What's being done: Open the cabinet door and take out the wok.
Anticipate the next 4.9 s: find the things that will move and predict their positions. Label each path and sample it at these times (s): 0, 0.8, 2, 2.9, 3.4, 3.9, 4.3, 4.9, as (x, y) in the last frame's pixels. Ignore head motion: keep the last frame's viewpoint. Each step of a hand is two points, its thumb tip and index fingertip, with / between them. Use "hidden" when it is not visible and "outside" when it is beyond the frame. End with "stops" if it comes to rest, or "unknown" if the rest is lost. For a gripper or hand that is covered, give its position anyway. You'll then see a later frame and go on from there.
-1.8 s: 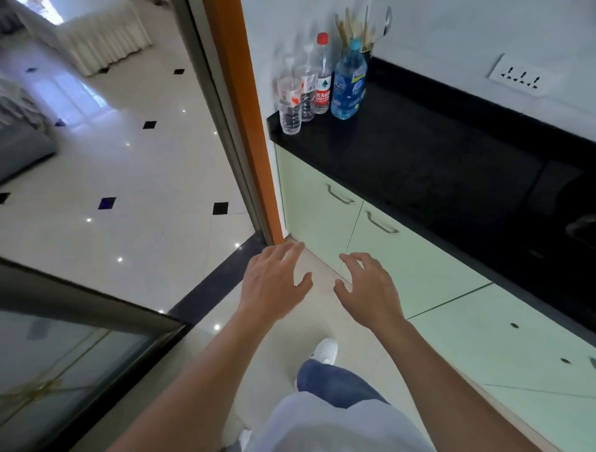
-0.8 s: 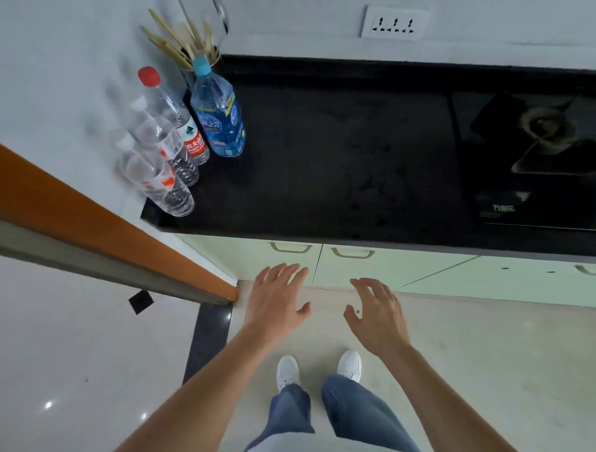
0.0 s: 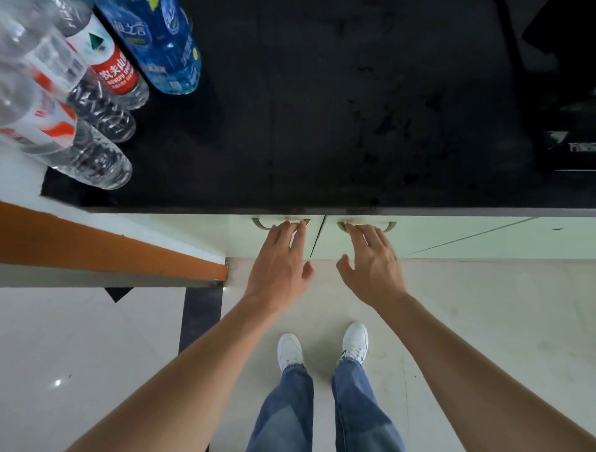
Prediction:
pale green cabinet door: (242, 235) (224, 260) (185, 286) (167, 301) stops
pale green cabinet door: (402, 236) (437, 271) (467, 305) (487, 304) stops
dark wok with black handle: hidden (310, 203) (310, 203) (310, 203) (310, 203) (324, 208) (329, 214) (335, 215)
left hand: (311, 265)/(300, 224) (282, 376)/(270, 328) (231, 421)/(217, 368) (282, 338)/(272, 298) (376, 274)/(363, 241) (382, 242)/(368, 228) (367, 248)/(369, 253) (359, 258)/(361, 260)
right hand: (346, 263)/(353, 234) (377, 369)/(391, 340) (469, 424)/(461, 369) (415, 316)/(430, 278) (407, 225)/(422, 204) (381, 252)/(389, 245) (370, 286)/(380, 281) (347, 293)/(350, 298)

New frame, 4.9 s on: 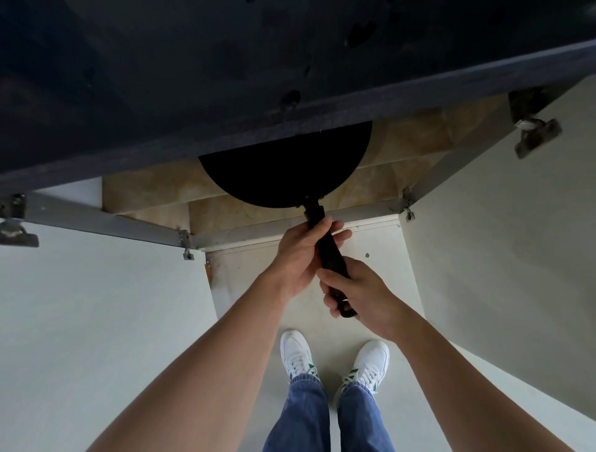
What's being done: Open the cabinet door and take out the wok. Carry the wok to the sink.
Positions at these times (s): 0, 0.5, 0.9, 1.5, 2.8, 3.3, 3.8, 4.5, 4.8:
dark wok with black handle: (286, 166) (291, 168) (318, 194) (329, 403) hidden hidden hidden hidden hidden
left hand: (330, 222)/(337, 224) (337, 230)/(342, 235) (365, 309)/(368, 318) outside unknown
right hand: (318, 276)/(324, 283) (326, 279)/(328, 288) (345, 367)/(351, 388) outside unknown

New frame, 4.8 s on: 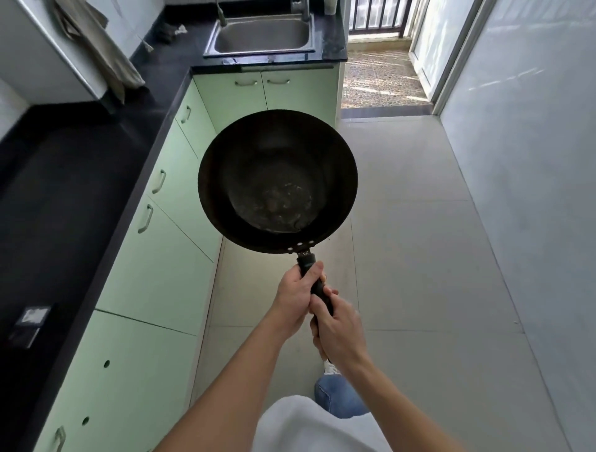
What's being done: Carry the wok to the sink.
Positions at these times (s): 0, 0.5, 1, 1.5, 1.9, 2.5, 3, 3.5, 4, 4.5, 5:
dark wok with black handle: (277, 182) (274, 107) (241, 43) (237, 21) outside (251, 5) (255, 19) (257, 24) (256, 20) stops
left hand: (320, 267)/(321, 277) (311, 177)/(311, 185) (273, 97)/(273, 104) (264, 72)/(263, 74) (266, 36)/(265, 39) (268, 36)/(266, 39) (264, 43)/(263, 45) (263, 46)/(262, 48) (262, 44)/(266, 50) (262, 45)/(263, 48) (259, 43)/(261, 47)
right hand: (313, 298)/(311, 319) (307, 197)/(306, 210) (268, 114)/(268, 124) (258, 76)/(256, 80) (262, 37)/(262, 45) (264, 43)/(262, 46) (256, 40)/(260, 59) (255, 44)/(255, 63) (256, 43)/(253, 53) (257, 49)/(252, 51) (284, 16)/(285, 20)

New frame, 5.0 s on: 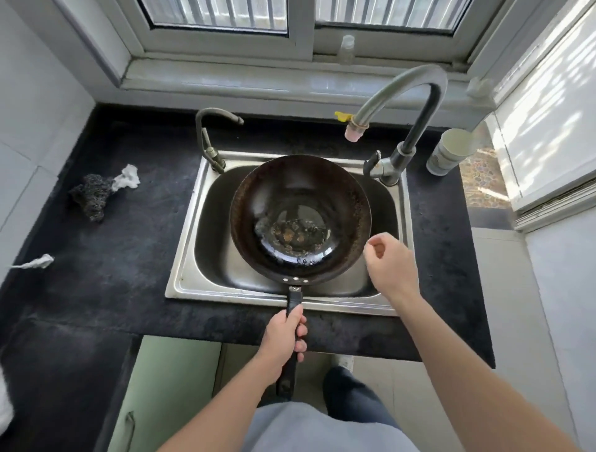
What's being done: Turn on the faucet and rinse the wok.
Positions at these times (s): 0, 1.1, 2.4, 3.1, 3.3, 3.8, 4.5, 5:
left hand: (301, 308)/(305, 323) (306, 306)/(310, 323) (306, 306)/(311, 321) (312, 311)/(313, 322) (315, 312)/(319, 320) (321, 317)/(326, 329) (319, 315)/(325, 327) (322, 319)/(322, 331)
right hand: (366, 244)/(366, 244) (373, 187)/(371, 151) (368, 192)/(370, 155) (369, 251)/(368, 231) (318, 312)/(334, 323) (291, 358)/(290, 356) (296, 339)/(292, 350) (298, 343)/(293, 349)

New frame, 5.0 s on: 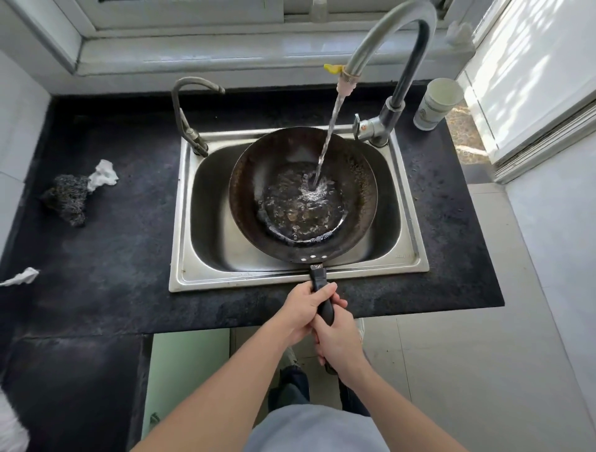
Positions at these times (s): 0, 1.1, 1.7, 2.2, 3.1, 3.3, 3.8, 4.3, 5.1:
dark wok with black handle: (303, 196) (298, 185) (276, 189) (298, 191) (290, 197) (297, 190) (283, 200) (289, 197) (294, 201)
left hand: (335, 286)/(337, 298) (340, 280)/(343, 287) (323, 279)/(325, 279) (343, 281)/(344, 280) (340, 288)/(340, 287) (345, 277)/(347, 279) (331, 289)/(331, 289) (336, 278)/(337, 282) (350, 282)/(350, 286)
right hand: (314, 314)/(310, 321) (324, 307)/(320, 323) (310, 306)/(308, 323) (328, 306)/(327, 320) (323, 313)/(325, 330) (329, 302)/(329, 316) (317, 313)/(318, 332) (324, 305)/(323, 320) (335, 308)/(336, 323)

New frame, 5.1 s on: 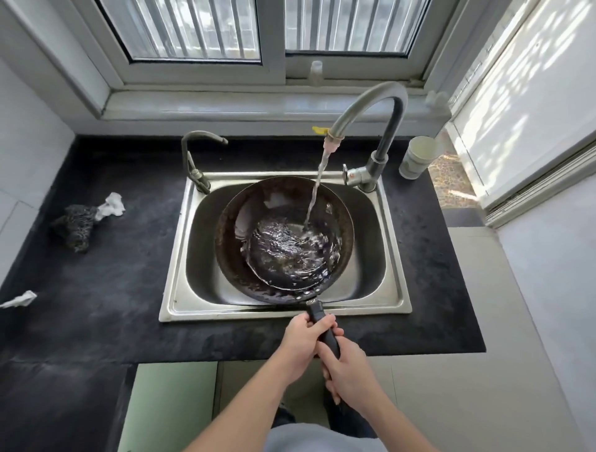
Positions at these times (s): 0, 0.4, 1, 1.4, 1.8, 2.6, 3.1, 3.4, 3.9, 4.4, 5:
dark wok with black handle: (284, 240) (262, 245) (249, 251) (257, 248) (262, 250) (269, 251) (255, 248) (245, 247) (230, 243) (251, 235) (266, 263)
left hand: (333, 320)/(333, 324) (310, 326)/(310, 330) (288, 329)/(287, 337) (295, 328)/(294, 336) (306, 324)/(308, 328) (313, 319)/(318, 322) (303, 327)/(309, 321) (300, 328)/(306, 321) (294, 323)/(299, 323) (301, 311)/(298, 308) (301, 322)/(306, 318)
right hand: (317, 346)/(318, 361) (295, 353)/(296, 370) (273, 354)/(271, 369) (281, 351)/(280, 364) (293, 352)/(293, 367) (306, 336)/(315, 318) (300, 358)/(299, 349) (296, 360)/(294, 361) (289, 354)/(296, 344) (294, 342)/(299, 341) (292, 346)/(294, 351)

